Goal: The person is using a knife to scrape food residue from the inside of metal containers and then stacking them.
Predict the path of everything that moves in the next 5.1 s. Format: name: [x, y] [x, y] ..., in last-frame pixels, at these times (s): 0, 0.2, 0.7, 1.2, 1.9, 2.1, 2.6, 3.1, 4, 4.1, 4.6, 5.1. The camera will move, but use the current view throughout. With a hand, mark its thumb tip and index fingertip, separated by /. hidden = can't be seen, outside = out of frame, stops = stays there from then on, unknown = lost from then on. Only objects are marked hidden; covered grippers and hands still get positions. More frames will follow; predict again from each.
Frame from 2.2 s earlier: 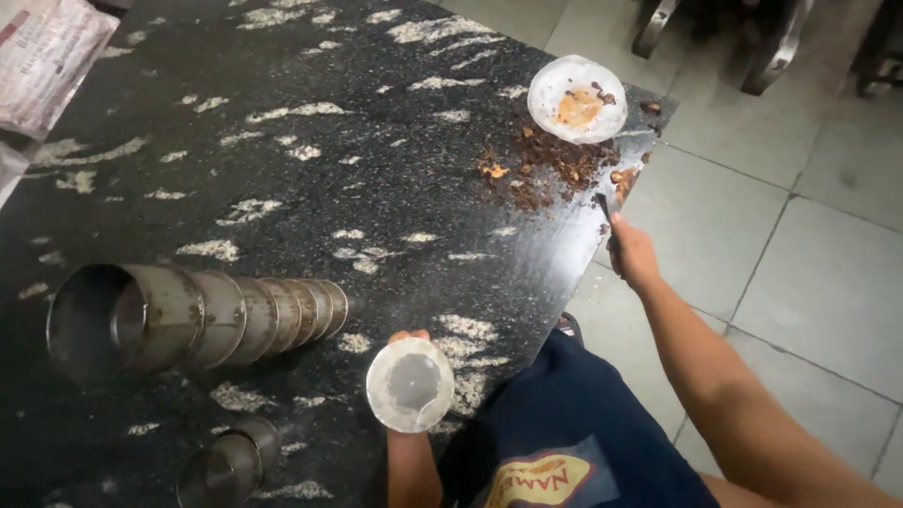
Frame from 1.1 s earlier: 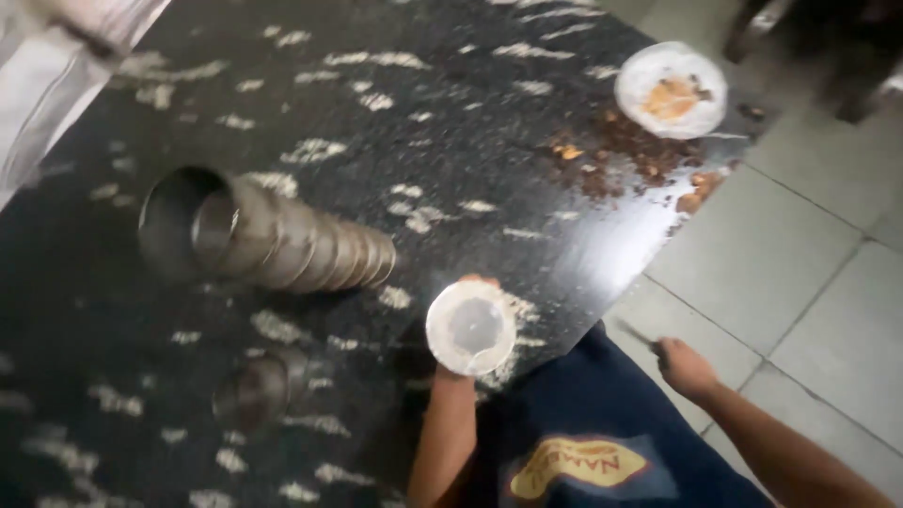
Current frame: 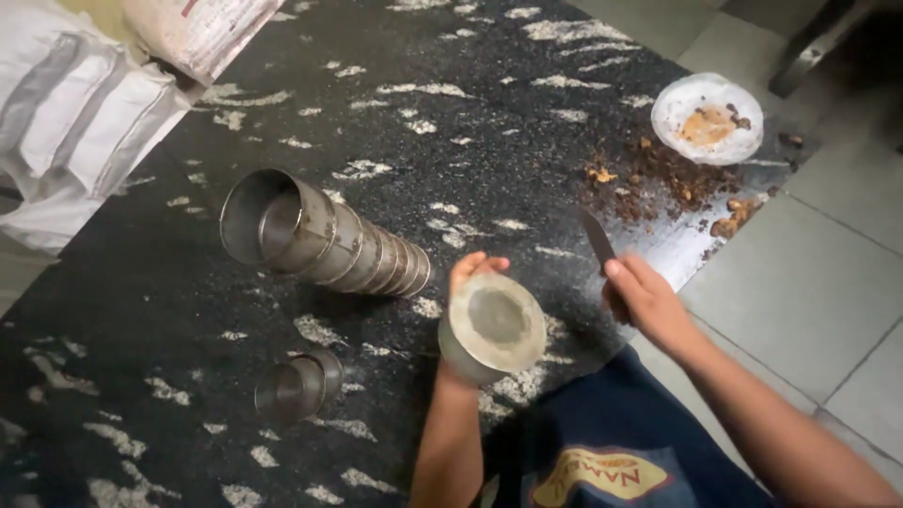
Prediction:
black-handled knife: [608, 264] [609, 263] [611, 260] [568, 298] [546, 339] [558, 315] [552, 321] [550, 341] [548, 349] [545, 341] [538, 329] [557, 330]
round metal tin: [492, 327] [489, 322] [505, 284] [524, 283] [520, 304] [520, 288] [522, 297] [521, 313] [520, 314] [516, 313] [507, 300] [464, 285]
left hand: [487, 282]/[479, 253] [481, 281]/[486, 251] [475, 278]/[479, 266] [521, 299]/[483, 271] [516, 306]/[499, 270] [519, 309]/[492, 281] [516, 313]/[491, 282] [514, 317]/[494, 288] [511, 314]/[493, 286] [514, 319]/[492, 281] [506, 301]/[491, 275] [466, 281]/[439, 263]
right hand: [615, 261]/[608, 282] [592, 313]/[596, 328] [605, 273]/[603, 278] [555, 295]/[548, 286] [545, 350]/[511, 302] [550, 323]/[529, 281] [551, 333]/[525, 290] [550, 346]/[521, 301] [554, 351]/[523, 305] [549, 357]/[520, 309] [557, 335]/[512, 311] [557, 350]/[564, 338]

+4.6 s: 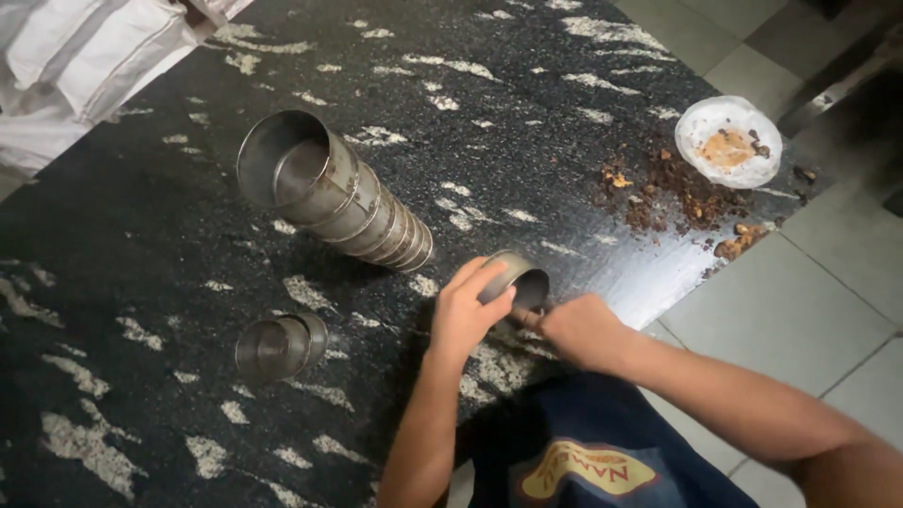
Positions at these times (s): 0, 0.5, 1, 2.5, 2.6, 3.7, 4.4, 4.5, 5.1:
black-handled knife: [533, 322] [549, 326] [579, 273] [536, 273] [562, 257] [503, 302] [490, 278] [488, 283] [493, 285]
round metal tin: [511, 288] [468, 267] [481, 269] [471, 248] [461, 249] [485, 267] [476, 256] [477, 258] [482, 252]
left hand: [510, 288]/[498, 260] [471, 264]/[445, 242] [487, 285]/[464, 255] [485, 279]/[446, 239] [469, 273]/[433, 237] [466, 282]/[446, 245] [459, 285]/[428, 254] [455, 283]/[427, 253] [459, 279]/[433, 246]
right hand: [552, 330]/[510, 301] [548, 346]/[554, 336] [575, 292]/[569, 271] [558, 309]/[533, 269] [574, 293]/[565, 249] [514, 316]/[511, 298] [510, 297]/[500, 260] [509, 300]/[498, 268] [518, 314]/[497, 273]

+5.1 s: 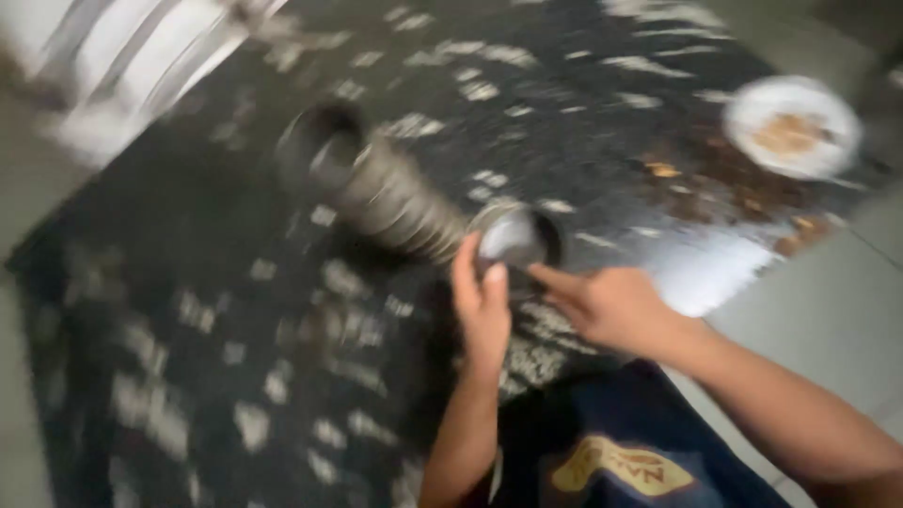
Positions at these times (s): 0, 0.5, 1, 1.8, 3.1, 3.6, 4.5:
black-handled knife: [525, 277] [543, 271] [543, 302] [630, 267] [607, 309] [627, 287] [610, 265]
round metal tin: [515, 243] [517, 272] [514, 288] [508, 263] [478, 192] [523, 222] [516, 261]
left hand: [491, 269]/[466, 236] [497, 269]/[493, 235] [506, 273]/[513, 244] [517, 283]/[488, 249] [503, 210]/[479, 187] [486, 234]/[518, 220] [476, 259]/[508, 250]
right hand: [549, 306]/[530, 264] [569, 294]/[547, 260] [592, 317]/[537, 288] [623, 301]/[630, 271] [619, 324]/[619, 307] [620, 301]/[629, 285] [620, 285]/[623, 272]

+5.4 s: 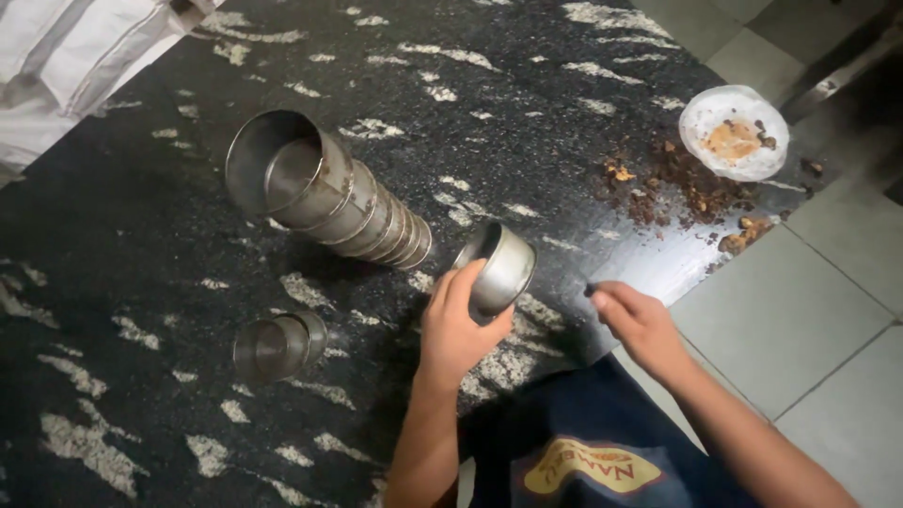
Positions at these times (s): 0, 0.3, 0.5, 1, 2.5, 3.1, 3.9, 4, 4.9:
black-handled knife: [590, 292] [548, 304] [582, 263] [615, 261] [566, 300] [616, 236] [535, 284] [575, 240] [531, 251]
round metal tin: [495, 268] [489, 267] [485, 273] [467, 273] [248, 119] stops
round metal tin: [269, 350] [269, 350] [269, 350] [269, 350] [269, 350] [269, 350] [266, 337] [265, 346] [330, 356]
left hand: [506, 305]/[479, 260] [509, 315]/[489, 272] [502, 310]/[479, 269] [474, 322]/[437, 259] [247, 260]/[167, 239] [247, 425]/[237, 429] [260, 365]/[280, 358] [257, 376]/[277, 368] [304, 398]/[312, 377]
right hand: [600, 297]/[594, 297] [562, 325]/[566, 294] [586, 294]/[591, 273] [619, 276]/[624, 263] [573, 317]/[576, 309] [624, 259]/[624, 229] [543, 317]/[556, 322] [583, 266]/[581, 242] [535, 283]/[548, 252]

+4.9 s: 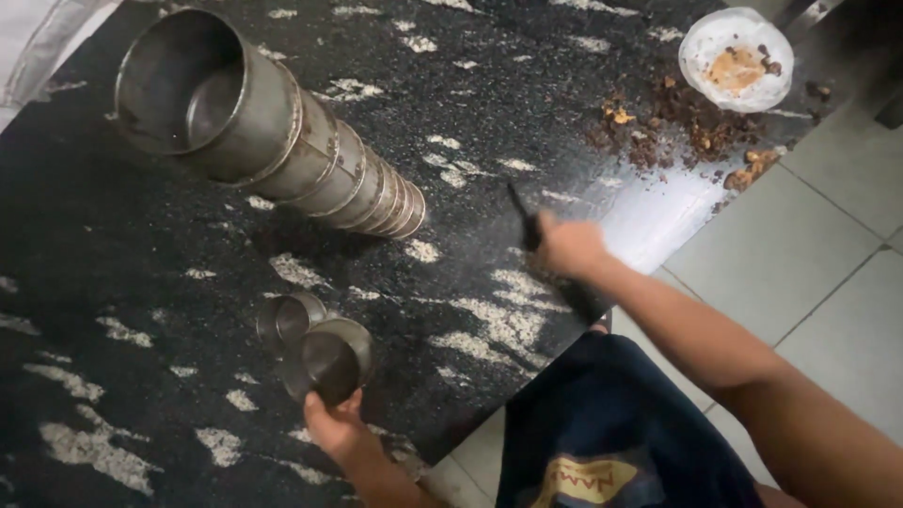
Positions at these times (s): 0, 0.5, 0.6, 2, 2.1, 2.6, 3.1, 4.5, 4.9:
black-handled knife: [529, 223] [617, 294] [643, 246] [556, 215] [540, 251] [543, 249] [543, 251] [558, 223] [532, 259]
round metal tin: [329, 361] [406, 283] [416, 278] [559, 207] [561, 208] [557, 210] [564, 210] [563, 214] [552, 225]
left hand: [310, 400]/[315, 376] [349, 351]/[355, 336] [354, 347]/[361, 334] [554, 197]/[546, 172] [551, 196]/[544, 172] [556, 201]/[547, 180] [561, 205]/[552, 181] [552, 210]/[545, 181] [544, 218]/[526, 195]
right hand: [536, 257]/[547, 223] [643, 314]/[615, 282] [668, 278]/[650, 250] [569, 236]/[574, 229] [560, 264]/[562, 275] [561, 262]/[565, 267] [549, 257]/[561, 272] [564, 237]/[575, 241] [540, 267]/[556, 284]

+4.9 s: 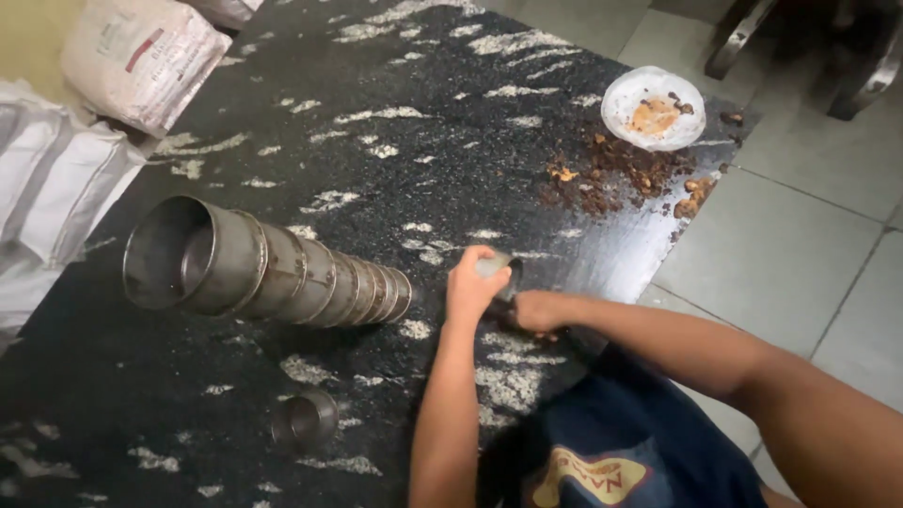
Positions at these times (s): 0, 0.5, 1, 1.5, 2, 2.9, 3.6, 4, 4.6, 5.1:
black-handled knife: [506, 309] [516, 289] [519, 274] [507, 282] [502, 304] [509, 283] [502, 297] [492, 316] [506, 283] [495, 323]
round metal tin: [497, 281] [501, 275] [497, 278] [486, 278] [488, 278] [488, 279] [483, 286] [483, 287] [489, 282] [480, 293]
left hand: [506, 270]/[487, 252] [510, 269]/[492, 254] [505, 270]/[488, 252] [497, 283]/[474, 254] [493, 267]/[474, 247] [492, 277]/[475, 256] [488, 282]/[469, 263] [487, 281]/[470, 262] [492, 288]/[477, 261] [486, 284]/[463, 270]
right hand: [515, 315]/[533, 329] [510, 283]/[522, 300] [535, 287]/[542, 283] [516, 294]/[526, 294] [503, 312]/[516, 324] [518, 313]/[525, 318] [499, 302]/[510, 317] [497, 322]/[512, 330] [504, 298]/[520, 297] [508, 329]/[523, 342]

